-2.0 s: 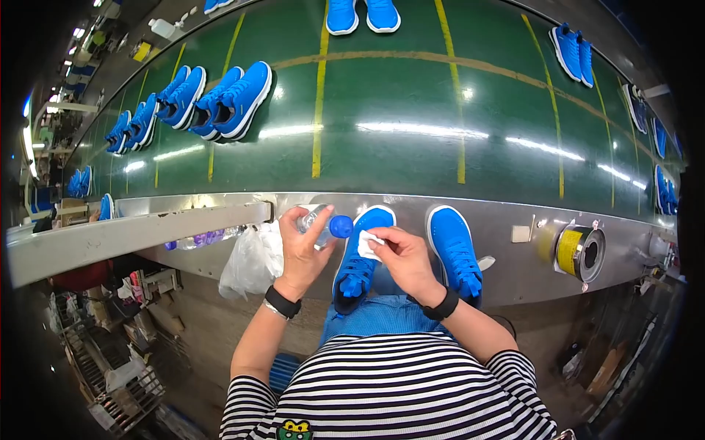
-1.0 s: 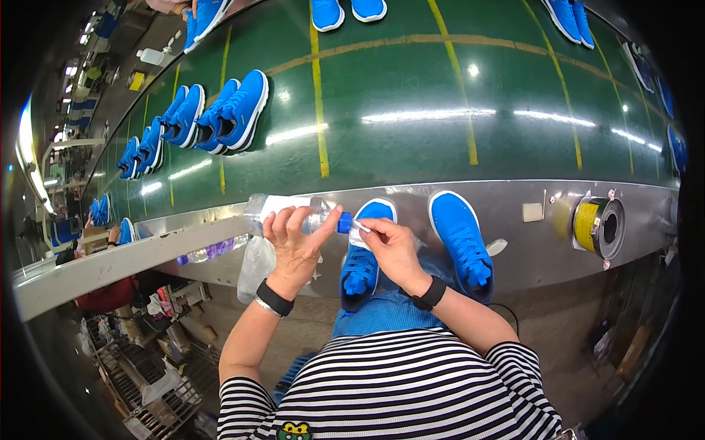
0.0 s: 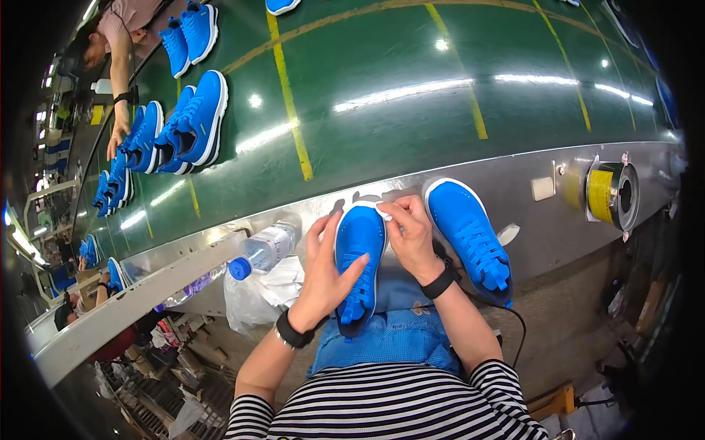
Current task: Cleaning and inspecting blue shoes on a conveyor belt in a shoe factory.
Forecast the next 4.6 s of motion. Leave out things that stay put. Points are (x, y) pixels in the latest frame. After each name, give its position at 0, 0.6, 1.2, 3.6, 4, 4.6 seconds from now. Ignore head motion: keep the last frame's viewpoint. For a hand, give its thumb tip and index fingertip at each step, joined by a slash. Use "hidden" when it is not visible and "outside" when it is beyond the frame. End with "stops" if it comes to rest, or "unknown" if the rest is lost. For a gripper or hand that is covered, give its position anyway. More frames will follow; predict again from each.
small white wiping cloth: (383, 212) (365, 204) (370, 201) (377, 214) stops
blue sneaker with white sole: (359, 264) (359, 266) (358, 265) (342, 272) hidden hidden
left hand: (358, 257)/(333, 213) (362, 242)/(335, 197) (363, 243)/(343, 196) (350, 255)/(342, 208) unknown
right hand: (391, 220)/(381, 206) (374, 215)/(364, 201) (374, 205)/(371, 197) (367, 217)/(366, 214) stops

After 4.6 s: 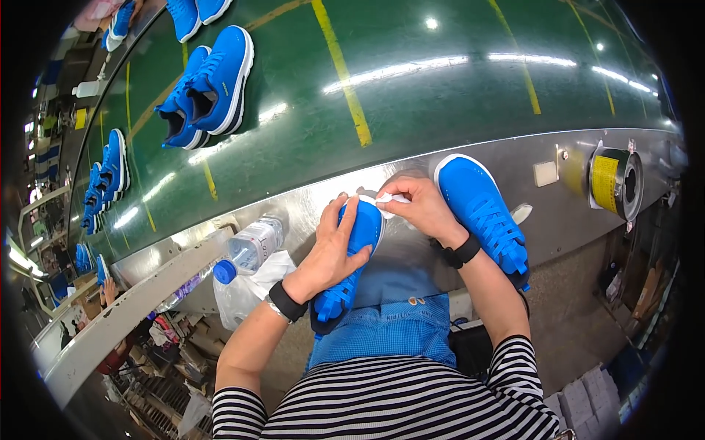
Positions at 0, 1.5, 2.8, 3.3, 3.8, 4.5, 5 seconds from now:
small white wiping cloth: (391, 201) (396, 198) (410, 207) stops
right hand: (383, 204)/(380, 201) (387, 201)/(386, 197) (403, 208)/(402, 201) (406, 208)/(403, 202) (400, 209)/(398, 204) stops

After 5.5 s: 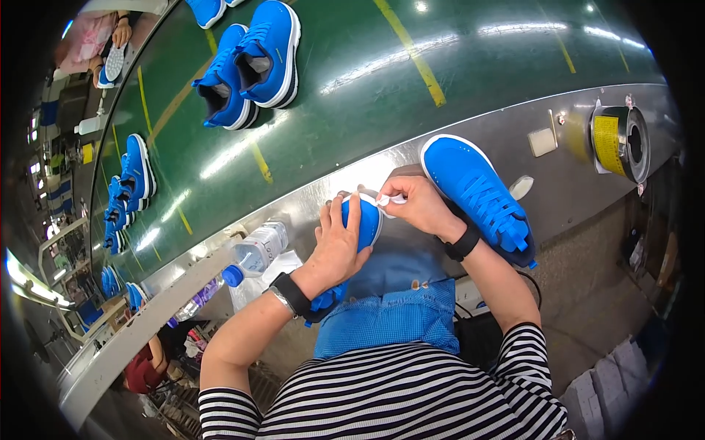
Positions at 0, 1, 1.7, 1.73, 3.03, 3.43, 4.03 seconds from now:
small white wiping cloth: (390, 201) (386, 201) (391, 200) (391, 199) (391, 222) (382, 241) (303, 281)
blue sneaker with white sole: (345, 252) (342, 254) (345, 250) (345, 250) (331, 294) (318, 310) (305, 331)
left hand: (365, 250)/(352, 192) (364, 253)/(348, 194) (368, 247)/(352, 189) (367, 248)/(352, 189) (327, 300)/(307, 264) (308, 305)/(303, 275) (283, 309)/(298, 296)
right hand: (380, 206)/(379, 201) (377, 204)/(376, 199) (381, 202)/(380, 198) (381, 203)/(380, 199) (376, 220)/(366, 216) (356, 236)/(354, 229) (289, 299)/(280, 298)

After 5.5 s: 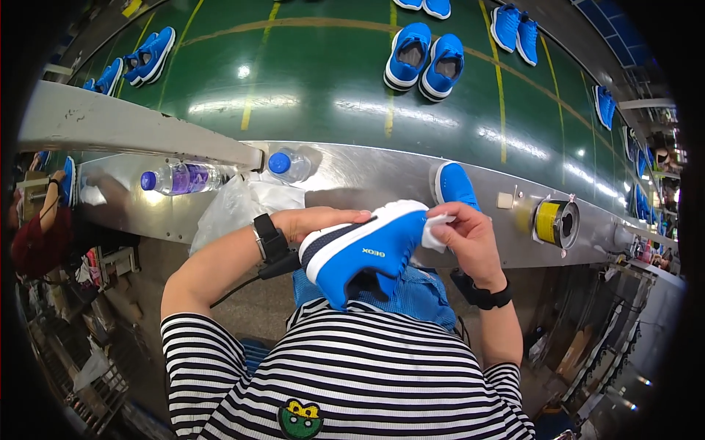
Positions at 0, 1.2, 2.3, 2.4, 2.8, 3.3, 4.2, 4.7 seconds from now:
small white wiping cloth: (436, 231) (371, 222) (497, 215) stops
blue sneaker with white sole: (363, 251) (359, 293) (427, 207) (427, 208) (439, 200) (429, 194) (419, 183) (396, 183)
blue sneaker with white sole: (456, 196) (456, 196) (462, 211) (459, 210) (472, 199) (470, 198) (463, 204) (445, 194)
left hand: (371, 214)/(378, 237) (375, 260)/(382, 268) (461, 241)/(438, 204) (463, 239)/(442, 205) (487, 202)/(470, 204) (467, 190)/(464, 199) (449, 183)/(444, 192) (409, 224)/(390, 200)
right hand: (438, 225)/(434, 212) (354, 284)/(342, 283) (517, 244)/(520, 218) (510, 238)/(512, 214) (531, 221)/(519, 213) (519, 220)/(508, 218) (501, 229)/(491, 221) (457, 263)/(461, 232)

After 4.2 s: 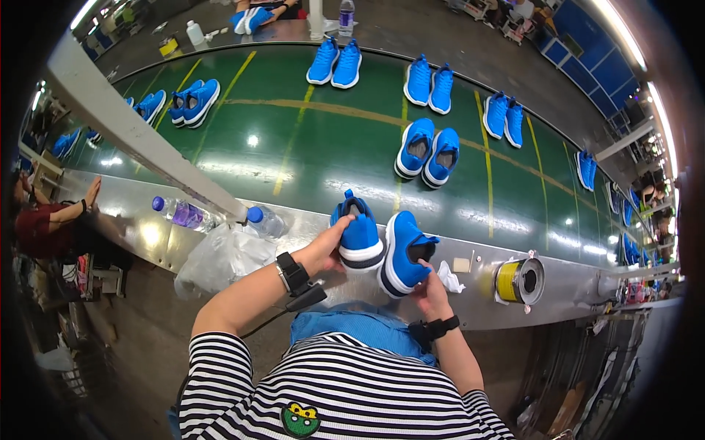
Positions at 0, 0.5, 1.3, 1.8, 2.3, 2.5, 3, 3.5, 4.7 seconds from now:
blue sneaker with white sole: (357, 232) (349, 237) (518, 172) (526, 181) stops
blue sneaker with white sole: (405, 253) (387, 238) (540, 171) (543, 188) stops
blue sneaker with white sole: (415, 147) (415, 147) (415, 147) (417, 137) (342, 221) (343, 237) (331, 248) (345, 252) (341, 247)
blue sneaker with white sole: (442, 157) (442, 157) (442, 157) (449, 147) (381, 226) (380, 239) (382, 247) (397, 256) (392, 262)
left hand: (352, 217)/(360, 229) (345, 265)/(333, 247) (469, 170)/(471, 152) (478, 159)/(471, 147) (412, 251)/(406, 237) (388, 276)/(391, 257) (338, 260)/(338, 250) (346, 264)/(350, 254) (342, 257)/(343, 250)
right hand: (420, 260)/(412, 256) (376, 290)/(375, 262) (536, 190)/(536, 179) (566, 173)/(568, 167) (617, 226)/(619, 219) (541, 235)/(550, 212) (394, 255)/(396, 241) (405, 266)/(402, 255) (404, 265)/(398, 259)

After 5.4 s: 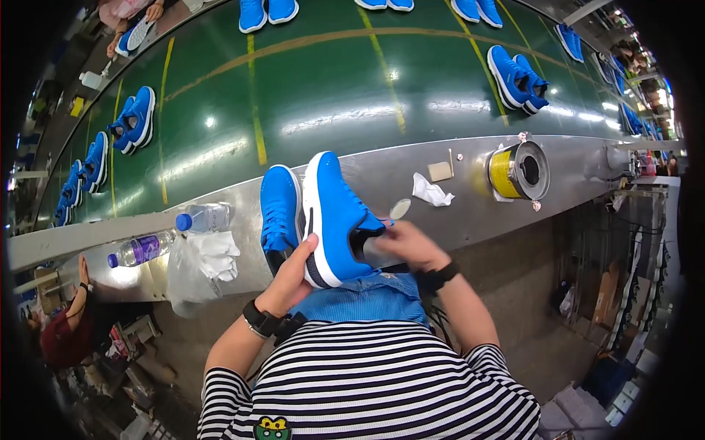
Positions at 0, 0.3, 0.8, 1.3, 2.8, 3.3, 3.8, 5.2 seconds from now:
blue sneaker with white sole: (281, 217) (281, 217) (281, 217) (281, 217) (281, 217) (286, 222) (287, 226) (285, 234)
blue sneaker with white sole: (337, 221) (339, 201) (347, 181) (350, 177) (348, 205) (331, 208) (340, 209) (324, 220)
small pale oval eraser: (400, 209) (404, 211) (376, 229) (371, 226) (398, 211) stops
left hand: (315, 234)/(333, 232) (328, 213)/(326, 205) (354, 200)/(326, 191) (357, 199)/(329, 187) (325, 235)/(333, 222) (271, 250)/(264, 225) (266, 258)/(250, 224) (249, 236)/(257, 232)
right hand: (373, 245)/(362, 227) (407, 216)/(405, 206) (377, 215)/(380, 213) (375, 209)/(378, 208) (353, 232)/(350, 215) (344, 222)/(344, 202) (347, 237)/(358, 194) (341, 214)/(336, 207)

